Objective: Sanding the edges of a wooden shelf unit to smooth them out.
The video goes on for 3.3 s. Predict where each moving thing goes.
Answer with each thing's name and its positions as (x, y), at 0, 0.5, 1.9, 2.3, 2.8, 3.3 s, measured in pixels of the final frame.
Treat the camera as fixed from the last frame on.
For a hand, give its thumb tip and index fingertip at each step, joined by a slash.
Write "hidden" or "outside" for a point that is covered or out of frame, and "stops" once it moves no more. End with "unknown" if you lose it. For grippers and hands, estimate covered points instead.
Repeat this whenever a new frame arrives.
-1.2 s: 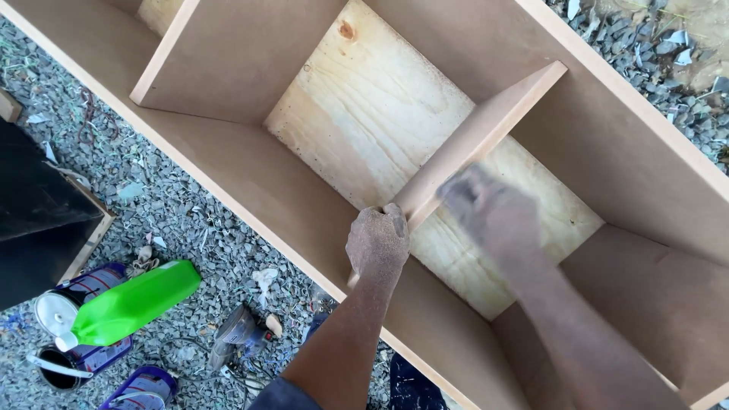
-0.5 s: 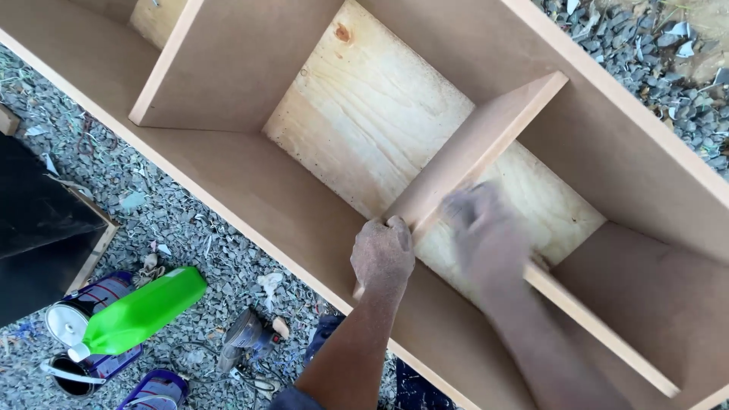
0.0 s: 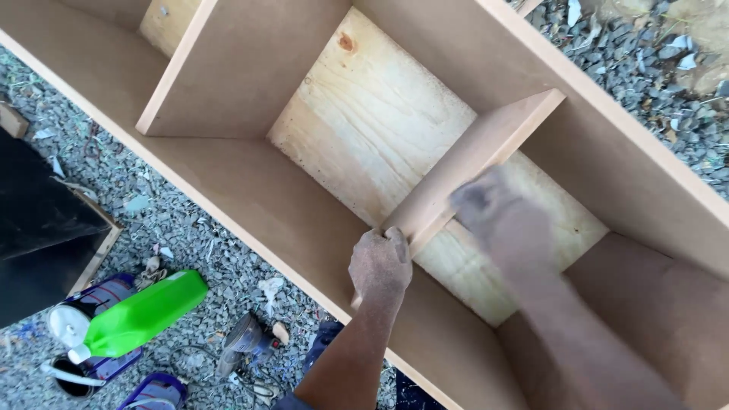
gray piece of sandpaper: (469, 202) (424, 242) (523, 162) (510, 167) (497, 182) (501, 154)
left hand: (387, 234)/(394, 248) (388, 233)/(397, 249) (431, 194)/(425, 204) (428, 180)/(429, 195) (424, 186)/(428, 199) (427, 187)/(432, 196)
right hand: (452, 202)/(466, 214) (422, 233)/(434, 239) (505, 144)/(532, 153) (487, 162)/(498, 170) (519, 145)/(506, 166) (516, 134)/(524, 144)

